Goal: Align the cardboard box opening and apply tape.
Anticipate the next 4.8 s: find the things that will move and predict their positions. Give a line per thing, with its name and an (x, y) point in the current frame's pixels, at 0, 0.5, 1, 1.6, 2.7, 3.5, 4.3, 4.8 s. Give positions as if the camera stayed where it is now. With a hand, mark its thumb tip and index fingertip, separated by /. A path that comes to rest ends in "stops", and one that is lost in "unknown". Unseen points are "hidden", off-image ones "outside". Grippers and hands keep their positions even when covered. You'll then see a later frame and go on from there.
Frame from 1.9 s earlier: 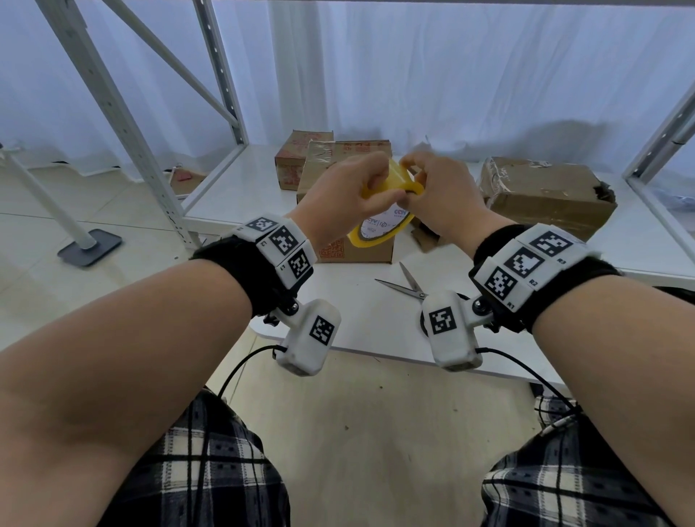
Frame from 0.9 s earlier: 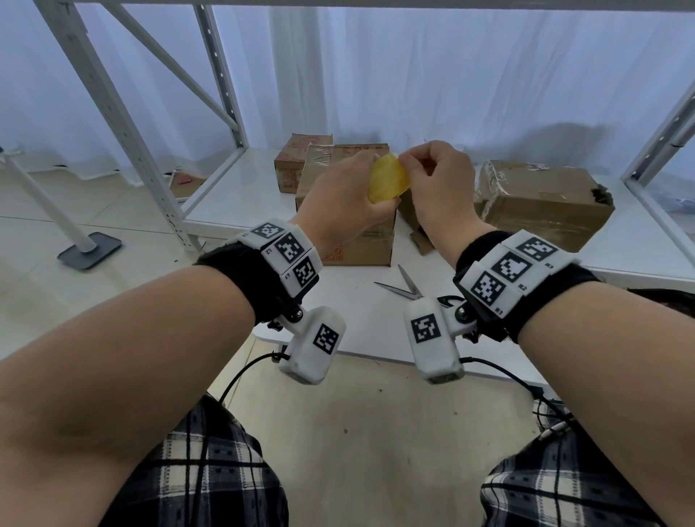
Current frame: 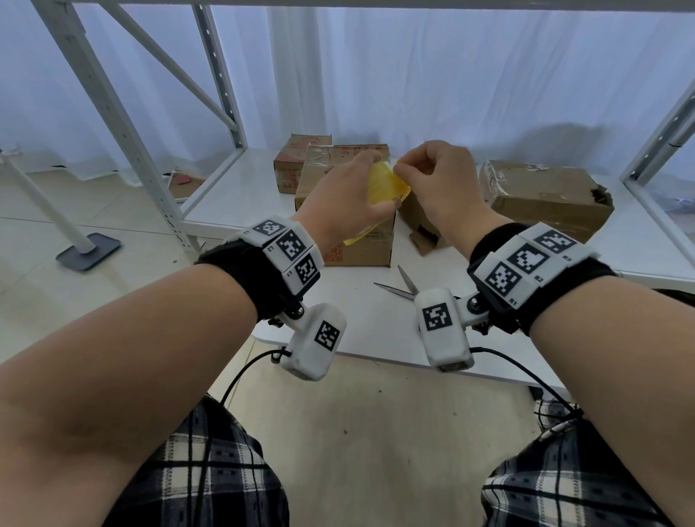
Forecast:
yellow tape roll: (380, 196) (367, 213) (356, 222) (353, 224) (353, 288) (345, 295) (339, 232) (325, 244)
left hand: (403, 197)/(382, 156) (382, 161)/(393, 160) (375, 168)/(375, 173) (370, 171)/(369, 178) (362, 261)/(356, 265) (366, 249)/(367, 255) (369, 213)/(349, 208) (371, 227)/(344, 203)
right hand: (398, 165)/(398, 165) (394, 164)/(392, 164) (391, 162)/(390, 151) (382, 186)/(386, 195) (385, 314)/(400, 316) (366, 259)/(366, 268) (379, 178)/(382, 192) (389, 171)/(392, 183)

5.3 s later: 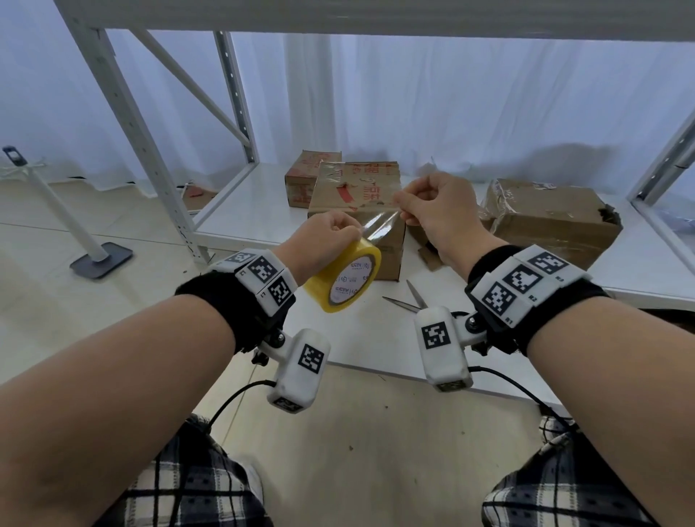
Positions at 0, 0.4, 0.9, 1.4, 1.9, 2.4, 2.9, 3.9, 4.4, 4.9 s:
yellow tape roll: (344, 275) (347, 281) (353, 279) (353, 288) (357, 303) (362, 297) (371, 302) (359, 308) (355, 299) (318, 293)
black-handled scissors: (422, 310) (422, 310) (422, 310) (422, 310) (422, 310) (422, 310) (422, 310) (430, 314) (445, 298) (436, 294)
left hand: (360, 227)/(366, 229) (369, 235)/(364, 234) (385, 242)/(382, 210) (384, 251)/(387, 234) (396, 267)/(404, 257) (408, 260)/(410, 259) (412, 271)/(423, 269) (394, 275)/(405, 274) (390, 264)/(396, 259) (350, 252)/(356, 246)
right hand: (392, 195)/(403, 195) (392, 183)/(402, 191) (412, 182)/(417, 192) (424, 188)/(429, 197) (428, 205)/(431, 211) (446, 182)/(446, 189) (454, 225)/(466, 216) (439, 344)/(452, 324) (452, 307)/(450, 290) (429, 300)/(427, 311)

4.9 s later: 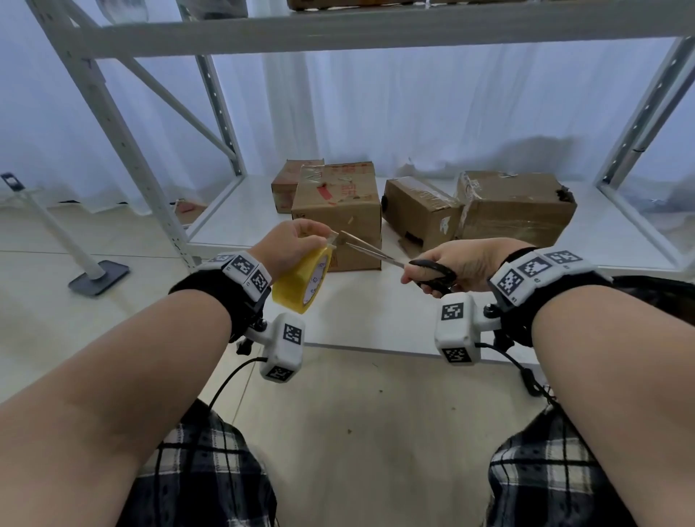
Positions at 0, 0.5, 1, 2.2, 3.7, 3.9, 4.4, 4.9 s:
yellow tape roll: (303, 278) (319, 284) (320, 291) (320, 272) (338, 267) (339, 264) (338, 269) (328, 282)
black-handled scissors: (402, 265) (386, 266) (387, 264) (420, 297) stops
strip of clear tape: hidden hidden (350, 247) (353, 223) (371, 224) (377, 220) (378, 227) (393, 216)
left hand: (329, 239)/(334, 234) (346, 247)/(354, 241) (347, 252)/(354, 243) (363, 249)/(354, 209) (374, 241)/(377, 208) (372, 237)/(382, 205) (375, 251)/(390, 218) (371, 276)/(383, 244)
right hand: (396, 271)/(401, 286) (382, 273)/(384, 283) (387, 277)/(388, 281) (354, 240)/(348, 248) (374, 243)/(375, 245) (378, 242)/(372, 245) (369, 241)/(372, 248) (408, 197)/(411, 202)

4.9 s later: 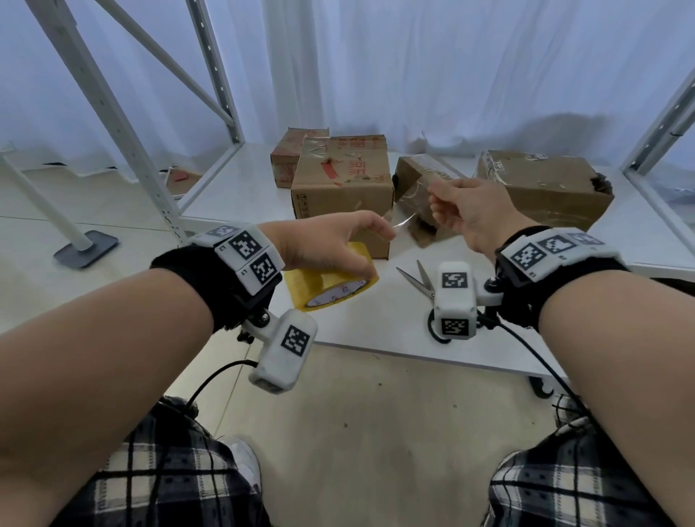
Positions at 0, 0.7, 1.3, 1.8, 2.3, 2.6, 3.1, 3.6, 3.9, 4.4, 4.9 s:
yellow tape roll: (331, 278) (366, 289) (340, 301) stops
strip of clear tape: (410, 204) (404, 208) (401, 186) (377, 150) (368, 161) (362, 157) (352, 171) (360, 156) (361, 169) (364, 176) (367, 164)
left hand: (381, 276)/(397, 238) (379, 263)/(357, 243) (369, 219)/(372, 239) (362, 162)/(363, 173) (350, 151)/(345, 160) (342, 152)/(338, 154) (335, 166)/(320, 156) (346, 165)/(333, 151) (351, 175)/(335, 156) (356, 190)/(335, 168) (358, 174)/(344, 164)
right hand: (428, 181)/(432, 188) (402, 189)/(408, 188) (402, 181)/(416, 168) (398, 118)/(412, 120) (398, 150)/(398, 156) (381, 152)/(389, 150) (370, 184)/(373, 155) (369, 156)/(383, 146) (372, 174)/(384, 159) (371, 185)/(384, 169) (383, 150)/(389, 165)

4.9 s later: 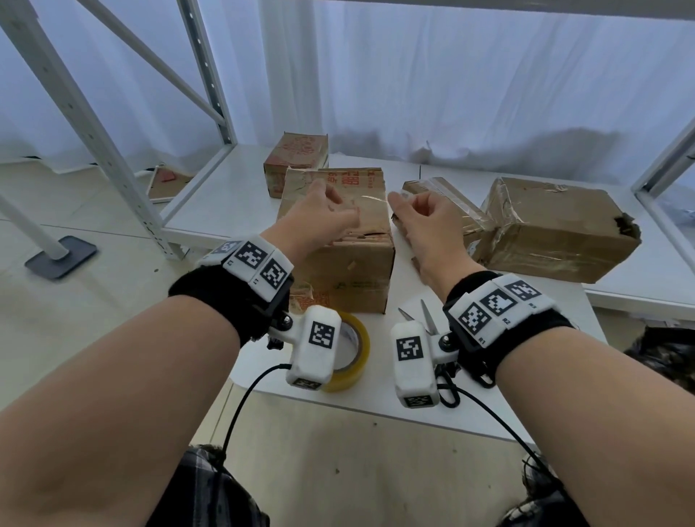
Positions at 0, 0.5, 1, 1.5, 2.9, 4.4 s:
strip of clear tape: (371, 205) (365, 218) (364, 215) (373, 227) (371, 238) (371, 244)
left hand: (361, 216)/(345, 202) (360, 205)/(351, 201) (351, 183)/(338, 182) (352, 211)/(345, 219) (351, 223)/(337, 219) (349, 289)/(366, 238)
right hand: (391, 190)/(398, 207) (399, 190)/(408, 196) (388, 200)/(392, 200) (400, 218)/(407, 219) (396, 229)/(404, 232) (383, 223)/(376, 247)

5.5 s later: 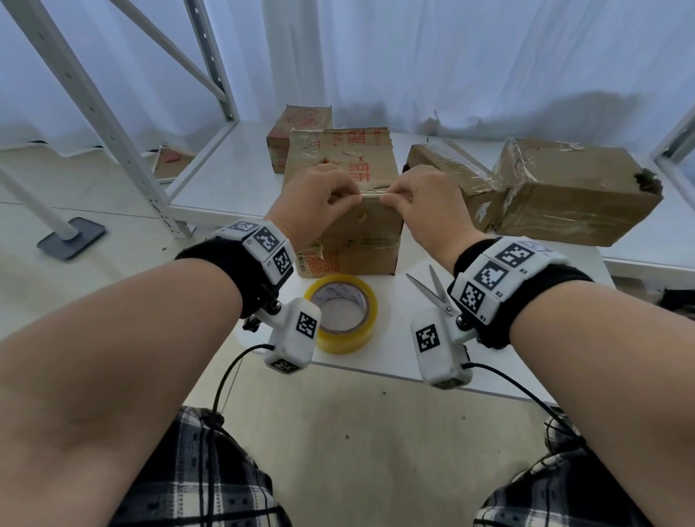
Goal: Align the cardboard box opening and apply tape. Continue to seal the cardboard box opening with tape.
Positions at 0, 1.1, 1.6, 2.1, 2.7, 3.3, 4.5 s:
yellow tape roll: (341, 313) (341, 313) (349, 317) (375, 259) (370, 272) (385, 268) (391, 262)
left hand: (358, 195)/(357, 195) (379, 219)/(363, 220) (359, 335)/(343, 331) (402, 248)/(385, 255) (397, 267)/(389, 266) (409, 223)/(390, 243) (398, 234)/(388, 237)
right hand: (383, 190)/(387, 192) (401, 233)/(418, 246) (404, 316)/(405, 286) (381, 274)/(390, 215) (373, 281)/(399, 212) (402, 264)/(401, 225) (397, 261)/(404, 223)

